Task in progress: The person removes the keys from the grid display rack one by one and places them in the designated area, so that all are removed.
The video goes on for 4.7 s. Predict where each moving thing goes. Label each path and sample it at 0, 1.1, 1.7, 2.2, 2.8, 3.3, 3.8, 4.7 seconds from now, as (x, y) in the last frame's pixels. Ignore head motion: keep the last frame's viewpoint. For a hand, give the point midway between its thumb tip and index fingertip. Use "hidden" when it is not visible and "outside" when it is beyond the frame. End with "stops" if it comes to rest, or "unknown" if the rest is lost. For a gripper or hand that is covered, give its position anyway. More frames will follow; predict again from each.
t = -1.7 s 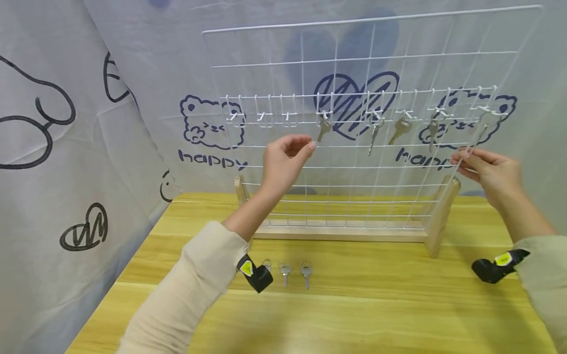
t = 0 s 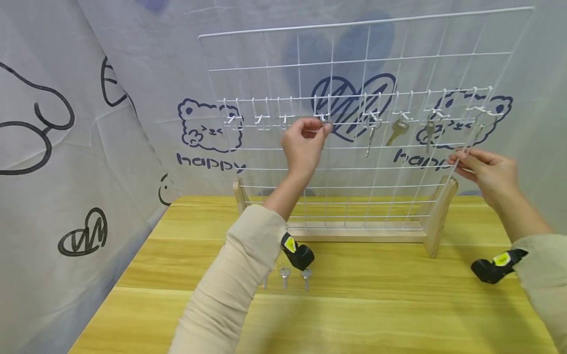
silver key with ring: (324, 128) (322, 138) (325, 169) (321, 204) (323, 245) (322, 272) (324, 278) (324, 276)
left hand: (321, 127) (317, 128) (318, 160) (316, 193) (317, 233) (315, 258) (316, 266) (317, 265)

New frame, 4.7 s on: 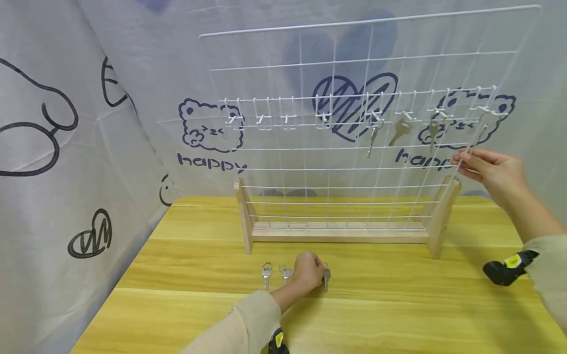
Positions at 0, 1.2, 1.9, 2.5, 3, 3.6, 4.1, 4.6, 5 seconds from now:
left hand: (319, 266) (310, 248) (280, 188) (241, 151) (228, 145) (241, 151) stops
right hand: (448, 156) (448, 156) (449, 155) (450, 155) (449, 155) (449, 156) (469, 154) (468, 145) (410, 149)

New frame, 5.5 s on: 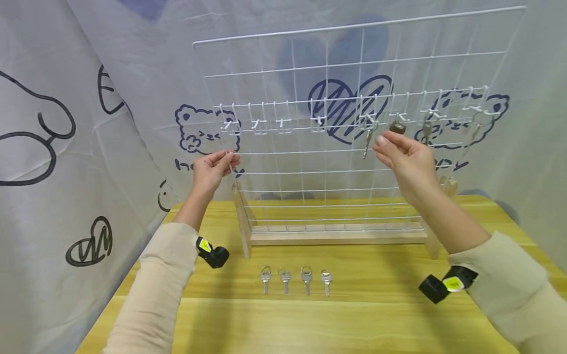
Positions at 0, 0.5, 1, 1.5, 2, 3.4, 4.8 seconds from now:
silver key with ring: (368, 141) (367, 140) (365, 141) (369, 143) (374, 145) (359, 213) (347, 278)
right hand: (372, 139) (362, 132) (365, 130) (367, 134) (370, 131) (355, 201) (346, 265)

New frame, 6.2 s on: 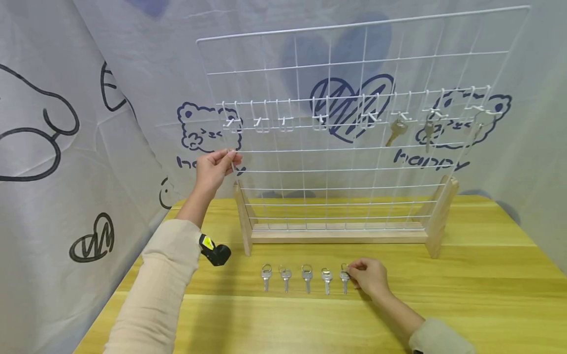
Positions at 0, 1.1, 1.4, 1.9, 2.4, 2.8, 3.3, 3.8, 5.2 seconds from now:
right hand: (343, 265) (370, 195) (383, 160) (394, 134) (394, 131) (386, 128) (388, 138) (387, 130) (389, 134)

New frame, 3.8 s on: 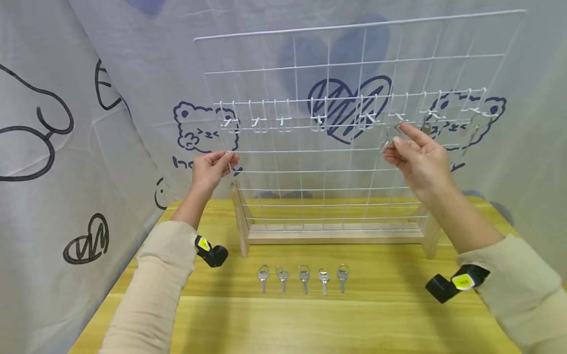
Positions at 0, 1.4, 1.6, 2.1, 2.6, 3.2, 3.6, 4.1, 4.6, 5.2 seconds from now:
silver key with ring: (389, 140) (392, 140) (394, 142) (395, 154) (376, 222) (369, 268) (366, 278) stops
right hand: (385, 132) (388, 136) (390, 135) (390, 152) (371, 216) (366, 259) (363, 270) (362, 271) stops

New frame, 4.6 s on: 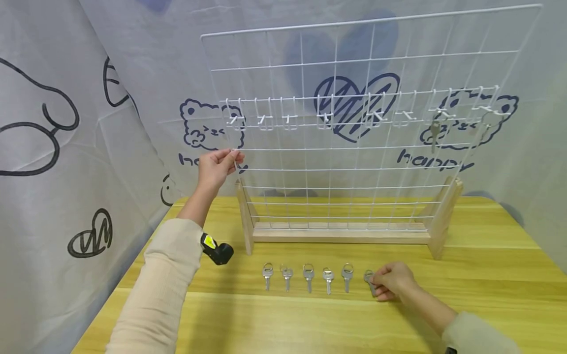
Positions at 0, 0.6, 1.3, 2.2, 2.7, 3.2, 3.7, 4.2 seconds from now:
right hand: (367, 276) (366, 275) (370, 272) (401, 191) (436, 132) (425, 125) (429, 124) (434, 122)

